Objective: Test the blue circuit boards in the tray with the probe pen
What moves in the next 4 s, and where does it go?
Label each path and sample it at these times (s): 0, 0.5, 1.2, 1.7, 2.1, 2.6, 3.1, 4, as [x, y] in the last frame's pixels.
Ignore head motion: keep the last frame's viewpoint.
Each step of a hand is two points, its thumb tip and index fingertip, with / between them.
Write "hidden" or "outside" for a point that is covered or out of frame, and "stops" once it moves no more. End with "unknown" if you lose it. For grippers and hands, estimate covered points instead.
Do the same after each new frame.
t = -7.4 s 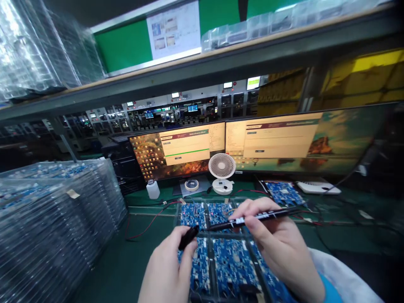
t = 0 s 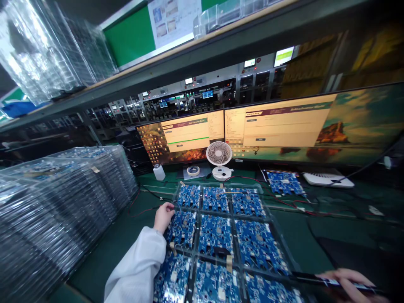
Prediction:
black marker pen: hidden hidden [335, 277] [331, 276] [329, 273] [331, 271] [333, 271] [344, 272]
red and black power cable: [247, 178] [247, 178] [247, 178] [247, 178] [249, 177] [250, 179] [268, 191] [287, 210]
red and black power cable: [146, 211] [165, 207] stops
left hand: [172, 211]/[173, 208] [169, 213]/[170, 208] [214, 198]/[215, 192] [217, 195]/[218, 197] [218, 189]/[219, 187] [222, 186]/[222, 182] [234, 188]/[233, 187] [232, 198]/[233, 203]

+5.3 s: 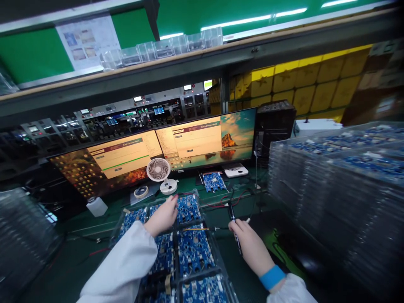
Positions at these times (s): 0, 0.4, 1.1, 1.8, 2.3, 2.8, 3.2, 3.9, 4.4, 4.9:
black marker pen: [235, 227] [237, 227] [238, 225] [233, 228] [232, 229] [231, 229] [231, 232] [230, 234] stops
red and black power cable: [193, 197] [211, 200] [211, 200] [211, 200] [211, 200] [192, 181] [198, 163] [192, 172] [189, 172] [189, 175]
black test cable with yellow wires: [203, 229] [202, 224] [203, 212] [203, 202] stops
left hand: [175, 206]/[179, 198] [182, 209]/[187, 199] [188, 211]/[192, 211] [189, 205]/[191, 203] [189, 208]/[192, 207] [175, 186]/[177, 188] [179, 165]/[180, 168] [178, 188]/[181, 186] [175, 196]/[177, 196] [174, 199]/[176, 195]
right hand: [244, 237]/[229, 233] [246, 235]/[231, 230] [246, 236]/[231, 226] [240, 238]/[227, 226] [238, 238]/[227, 229] [237, 238]/[225, 229] [235, 238]/[224, 229] [232, 239]/[223, 233] stops

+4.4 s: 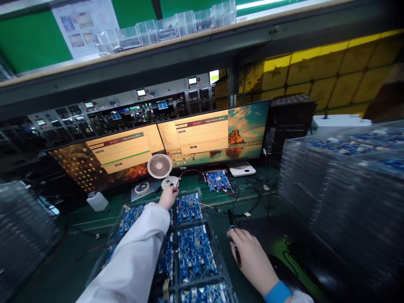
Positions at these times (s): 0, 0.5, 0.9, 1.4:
red and black power cable: [191, 170] [191, 173] [190, 176] [187, 177]

